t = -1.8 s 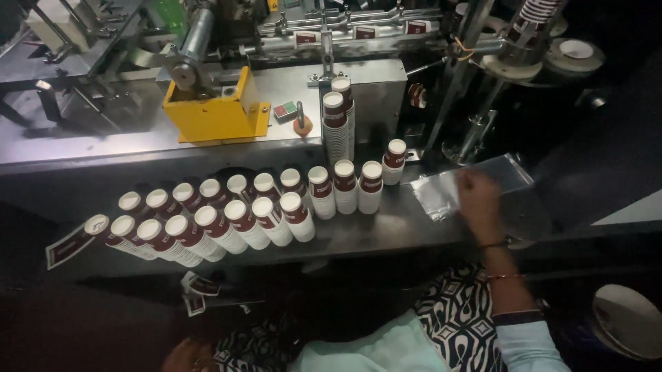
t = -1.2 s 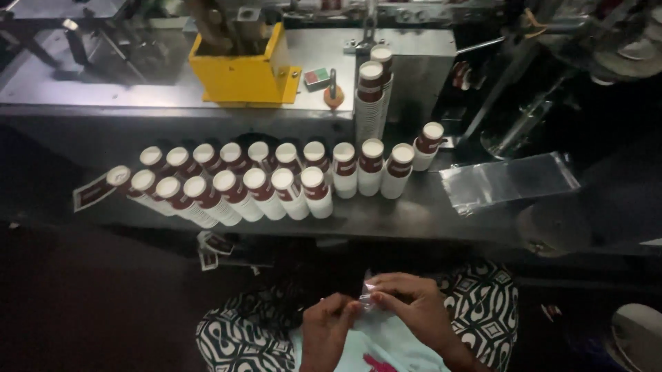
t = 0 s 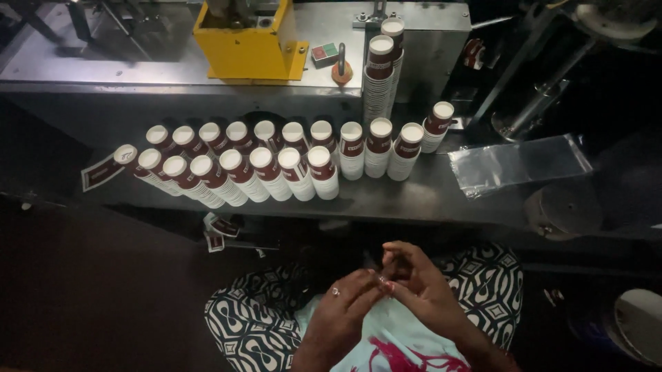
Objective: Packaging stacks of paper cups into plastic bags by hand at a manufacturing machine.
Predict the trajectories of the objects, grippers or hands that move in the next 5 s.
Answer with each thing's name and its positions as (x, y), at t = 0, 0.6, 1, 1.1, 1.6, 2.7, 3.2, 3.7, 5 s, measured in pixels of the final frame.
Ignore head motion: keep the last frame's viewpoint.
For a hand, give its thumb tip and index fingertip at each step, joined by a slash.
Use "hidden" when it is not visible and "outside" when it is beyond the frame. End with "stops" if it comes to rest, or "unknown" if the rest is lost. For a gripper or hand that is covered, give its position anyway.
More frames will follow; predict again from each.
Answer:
stack of paper cups: (405, 152) (405, 152) (405, 152) (405, 152) (405, 152) (412, 278) hidden hidden hidden
clear plastic bag: (379, 279) (381, 288) (386, 305) (391, 307) (410, 174) (403, 279) hidden hidden hidden
clear plastic bag: hidden hidden hidden hidden hidden hidden (543, 150) (540, 159) (395, 278)
left hand: (370, 301)/(386, 285) (375, 297)/(372, 283) (384, 283)/(382, 282) (384, 284)/(383, 284) (385, 134)/(385, 133) (400, 263)/(400, 253) unknown
right hand: (388, 289)/(386, 248) (397, 284)/(384, 258) (397, 287)/(399, 286) (399, 288)/(405, 289) (405, 106)/(409, 101) (401, 275)/(397, 242) (452, 197)/(451, 190) (497, 166)/(509, 166) (399, 271)/(392, 251)

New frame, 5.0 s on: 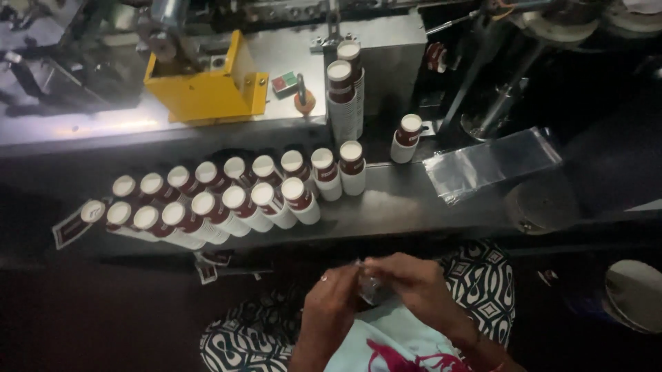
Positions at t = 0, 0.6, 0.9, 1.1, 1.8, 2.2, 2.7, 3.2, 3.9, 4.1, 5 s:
stack of paper cups: (353, 168) (353, 168) (353, 168) (351, 153) (342, 310) (381, 303) hidden hidden hidden hidden hidden
clear plastic bag: (370, 287) (380, 307) (364, 174) (355, 169) (343, 308) (381, 297) hidden hidden hidden hidden hidden
clear plastic bag: hidden hidden hidden hidden hidden (495, 156) (495, 156) (479, 157) (496, 169) (365, 258) (349, 279)
left hand: (353, 289)/(360, 267) (353, 281)/(353, 280) (336, 166)/(336, 165) (335, 169)/(333, 167) (345, 243)/(346, 239) (353, 264)/(353, 253) unknown
right hand: (378, 277)/(368, 259) (379, 273)/(382, 274) (347, 129)/(346, 121) (346, 144)/(340, 135) (348, 287)/(349, 277) (365, 284)/(359, 239) (430, 175)/(429, 175) (454, 159)/(460, 156) (499, 166)/(510, 153) (378, 263)/(380, 237) (367, 281)/(377, 227)

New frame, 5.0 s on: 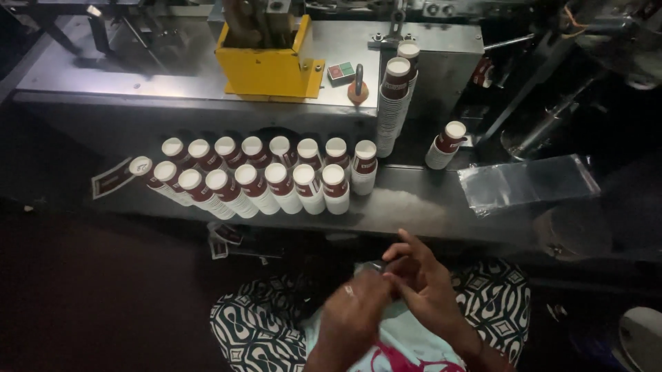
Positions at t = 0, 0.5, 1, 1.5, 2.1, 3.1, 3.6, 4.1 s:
stack of paper cups: (336, 190) (336, 190) (336, 190) (336, 190) (349, 209) (384, 299) hidden hidden
clear plastic bag: (374, 275) (370, 302) (376, 324) (370, 270) (357, 216) (384, 299) hidden hidden
left hand: (379, 298)/(385, 283) (364, 292)/(366, 283) (366, 300)/(362, 302) (331, 234)/(334, 233) (329, 212)/(324, 208) (351, 268)/(350, 258) unknown
right hand: (388, 280)/(404, 229) (375, 294)/(375, 286) (373, 298)/(373, 300) (346, 220)/(349, 216) (348, 195)/(348, 181) (366, 292)/(359, 250) (459, 176)/(461, 174) (514, 150)/(515, 148)

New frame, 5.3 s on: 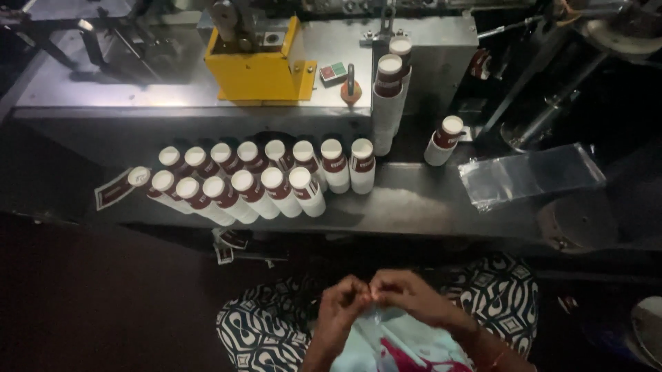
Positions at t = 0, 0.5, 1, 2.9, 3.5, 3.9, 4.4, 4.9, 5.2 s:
stack of paper cups: (362, 166) (362, 166) (365, 205) hidden hidden hidden hidden hidden hidden
clear plastic bag: (376, 322) (397, 243) (365, 203) hidden hidden hidden hidden hidden hidden
clear plastic bag: hidden hidden (524, 161) (517, 160) (521, 163) (513, 166) (389, 259) (375, 292) (375, 312)
left hand: (368, 298)/(366, 299) (349, 220)/(351, 218) (346, 216)/(344, 215) (243, 277)/(230, 263) (310, 281)/(303, 265) (320, 288)/(317, 274) (387, 284)/(379, 275) (365, 294)/(367, 282) (357, 295)/(355, 289)
right hand: (376, 301)/(378, 299) (373, 194)/(376, 192) (369, 208)/(367, 184) (499, 158)/(504, 155) (499, 161)/(506, 156) (519, 146)/(520, 146) (398, 268)/(396, 259) (380, 284)/(372, 258) (370, 293)/(369, 286)

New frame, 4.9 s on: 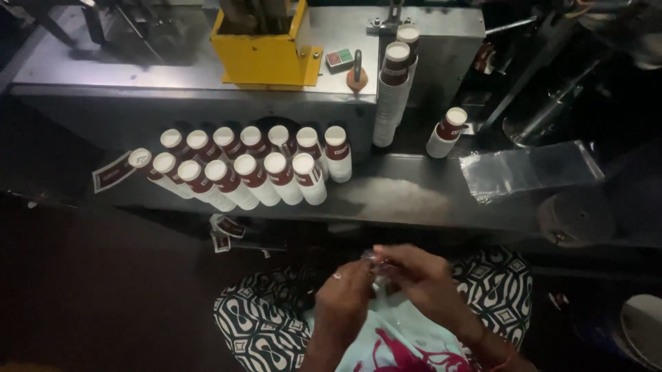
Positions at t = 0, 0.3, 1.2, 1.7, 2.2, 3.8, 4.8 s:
stack of paper cups: (309, 180) (309, 180) (309, 180) (333, 191) (332, 285) hidden hidden
clear plastic bag: (381, 284) (378, 304) (349, 292) (338, 200) (332, 285) hidden hidden
clear plastic bag: hidden hidden hidden hidden (548, 165) (527, 150) (370, 290)
left hand: (370, 285)/(372, 274) (361, 285)/(360, 280) (336, 275)/(340, 272) (318, 184)/(316, 179) (337, 237)/(337, 233) (253, 274)/(249, 267) (346, 270)/(346, 257)
right hand: (386, 276)/(378, 250) (373, 284)/(373, 277) (356, 269)/(358, 271) (330, 158)/(330, 154) (348, 261)/(351, 252) (534, 133)/(538, 131) (370, 259)/(358, 243)

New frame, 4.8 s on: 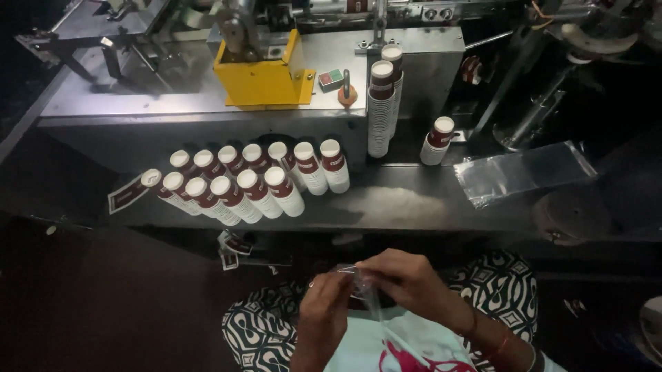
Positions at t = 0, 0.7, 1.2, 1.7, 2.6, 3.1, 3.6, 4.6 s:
stack of paper cups: (335, 166) (335, 166) (335, 166) (360, 206) (397, 307) hidden hidden hidden
clear plastic bag: (370, 305) (362, 314) (368, 221) (360, 207) (396, 307) hidden hidden hidden
clear plastic bag: hidden hidden hidden hidden (550, 166) (550, 166) (536, 163) (386, 276)
left hand: (350, 287)/(349, 275) (346, 284)/(349, 291) (341, 197)/(338, 190) (343, 224)/(333, 220) (357, 274)/(354, 266) unknown
right hand: (371, 276)/(360, 261) (370, 283)/(374, 290) (350, 172)/(354, 162) (363, 212)/(361, 187) (373, 290)/(366, 262) (489, 174)/(492, 171) (506, 164)/(510, 160) (389, 283)/(388, 248)

